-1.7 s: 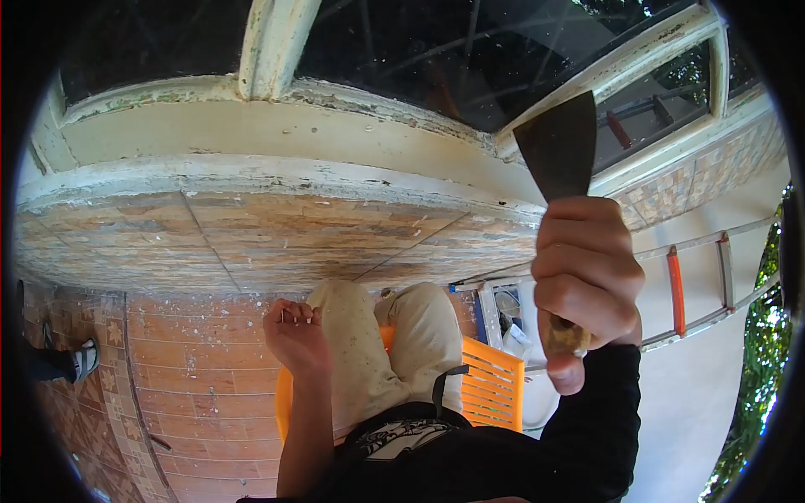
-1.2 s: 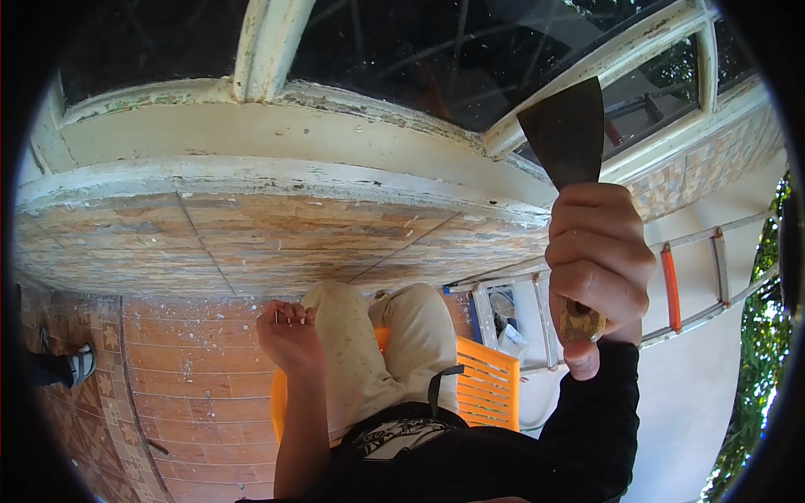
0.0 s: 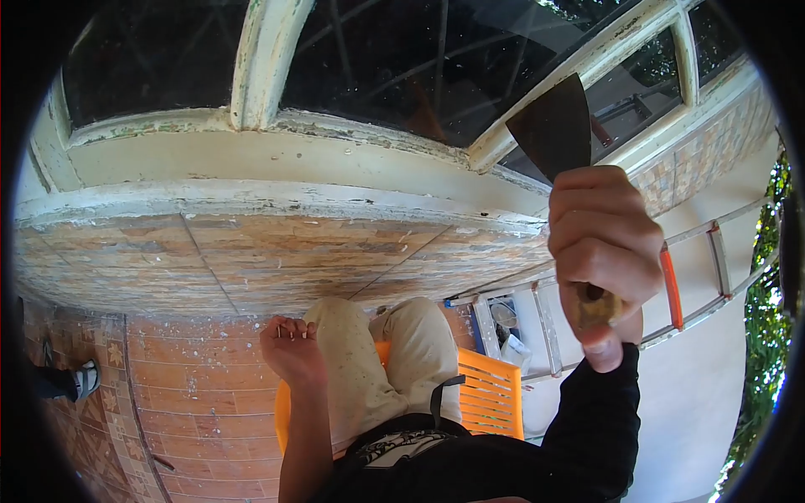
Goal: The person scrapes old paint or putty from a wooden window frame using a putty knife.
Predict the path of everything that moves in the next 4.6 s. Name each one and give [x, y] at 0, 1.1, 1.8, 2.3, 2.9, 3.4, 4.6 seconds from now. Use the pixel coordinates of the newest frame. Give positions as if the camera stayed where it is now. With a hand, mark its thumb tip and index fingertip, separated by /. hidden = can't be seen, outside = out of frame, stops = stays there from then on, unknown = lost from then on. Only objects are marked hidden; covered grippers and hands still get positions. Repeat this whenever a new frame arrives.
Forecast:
putty knife with wooden handle: [572, 186] [601, 170] [604, 195] [575, 175] [567, 179] [550, 175] [525, 175]
right hand: [607, 383]/[584, 274] [653, 377]/[624, 258] [636, 409]/[612, 282] [598, 369]/[588, 261] [598, 392]/[583, 266] [591, 380]/[571, 264] [524, 345]/[541, 257]

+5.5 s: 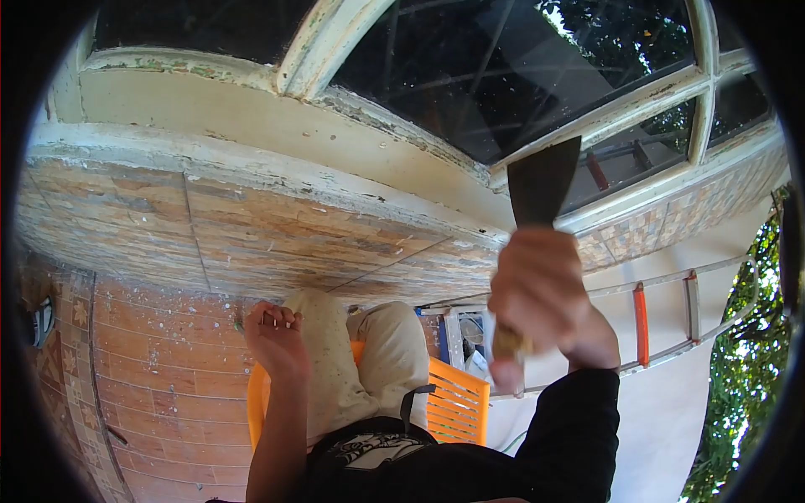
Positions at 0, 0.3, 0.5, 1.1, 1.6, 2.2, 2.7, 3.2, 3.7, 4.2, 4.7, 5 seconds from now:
right hand: [501, 380]/[524, 315] [498, 375]/[521, 315] [496, 377]/[521, 313] [491, 368]/[514, 305] [496, 381]/[513, 312] [509, 393]/[518, 324] [517, 377]/[522, 310] [511, 379]/[519, 310] [491, 357]/[508, 304] [491, 359]/[508, 309] [505, 370]/[520, 314] [506, 360]/[522, 307]

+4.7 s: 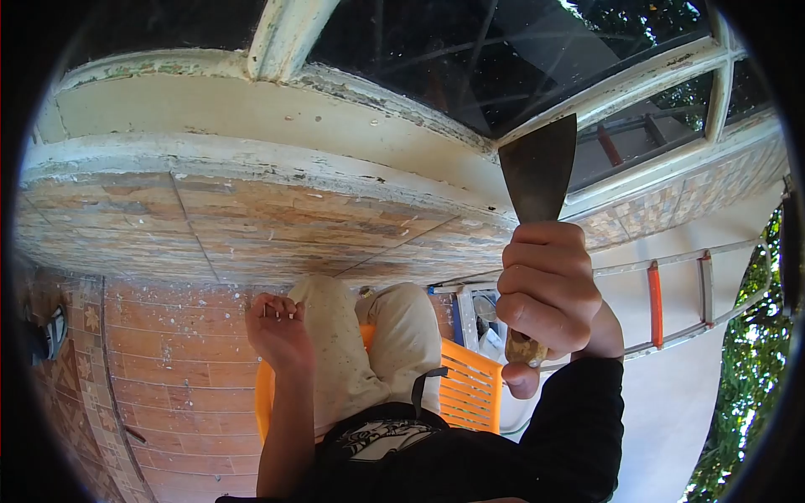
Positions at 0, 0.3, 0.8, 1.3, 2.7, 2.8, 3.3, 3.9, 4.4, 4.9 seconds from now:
putty knife with wooden handle: [536, 233] [538, 224] [538, 222] [547, 229] [576, 227] [588, 239] [569, 220] [560, 214] [567, 211] [561, 208]
right hand: [512, 374]/[531, 307] [512, 364]/[533, 300] [516, 358]/[532, 297] [516, 385]/[534, 306] [557, 378]/[566, 305] [575, 398]/[575, 317] [546, 375]/[563, 301] [536, 364]/[555, 292] [554, 396]/[562, 292] [547, 384]/[562, 292]

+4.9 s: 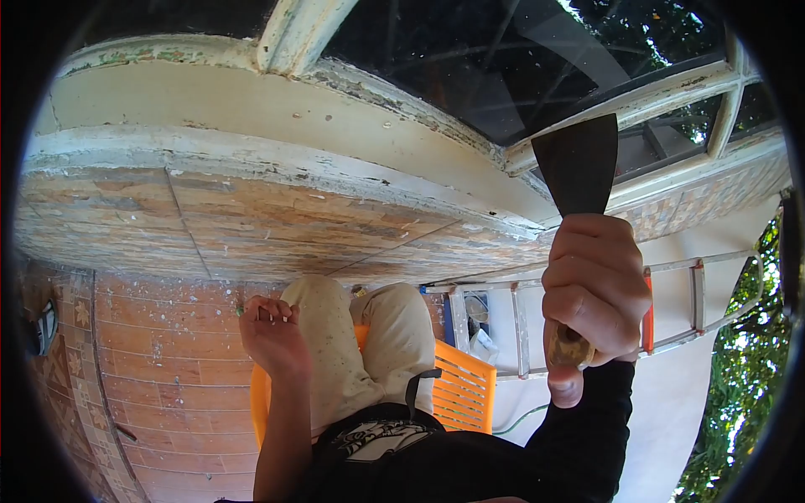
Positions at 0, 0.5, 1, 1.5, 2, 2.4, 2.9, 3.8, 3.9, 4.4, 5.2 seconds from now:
putty knife with wooden handle: [580, 228] [578, 228] [577, 227] [581, 238] [559, 223] [558, 229] [564, 224] [564, 234] [563, 217] [573, 251] [543, 226]
right hand: [562, 399]/[574, 309] [558, 385]/[569, 306] [559, 417]/[567, 295] [569, 418]/[571, 314] [515, 394]/[548, 295] [523, 389]/[546, 298] [511, 391]/[546, 295] [510, 362]/[545, 294] [514, 346]/[552, 280] [534, 411]/[556, 321] [495, 381]/[527, 306]

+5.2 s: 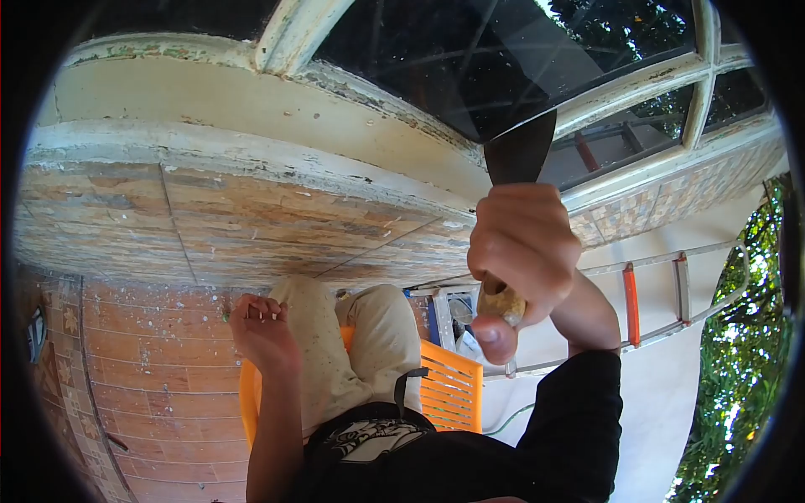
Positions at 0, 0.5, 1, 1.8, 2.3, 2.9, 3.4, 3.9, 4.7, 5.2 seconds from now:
putty knife with wooden handle: [513, 204] [505, 207] [496, 204] [504, 215] [517, 216] [516, 211] [512, 208] [511, 207] [539, 216] [606, 191]
right hand: [477, 348]/[504, 281] [483, 355]/[501, 284] [467, 336]/[491, 272] [483, 366]/[506, 294] [484, 340]/[519, 288] [514, 351]/[518, 282] [506, 357]/[521, 286] [508, 351]/[520, 281] [538, 364]/[544, 292] [639, 338]/[602, 264]

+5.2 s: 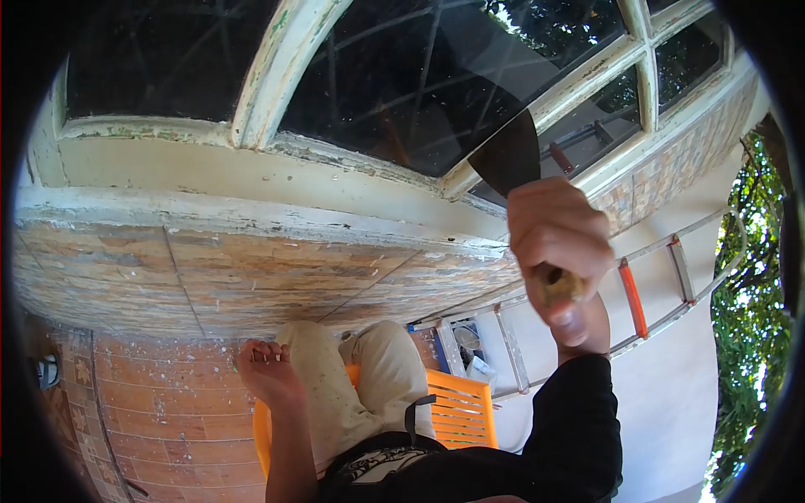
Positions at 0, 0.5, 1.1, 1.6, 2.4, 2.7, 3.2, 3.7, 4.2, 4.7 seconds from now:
putty knife with wooden handle: [528, 199] [559, 212] [545, 240] [595, 241] [547, 191] [536, 185] [533, 176] [554, 174] [542, 168] [542, 166]
right hand: [579, 323]/[545, 264] [588, 348]/[561, 268] [482, 264]/[521, 237] [572, 228]/[575, 232] [534, 199]/[544, 194] [515, 168]/[534, 179] [506, 145]/[522, 162] [539, 139]/[554, 161] [518, 128]/[537, 152] [517, 124]/[535, 149]

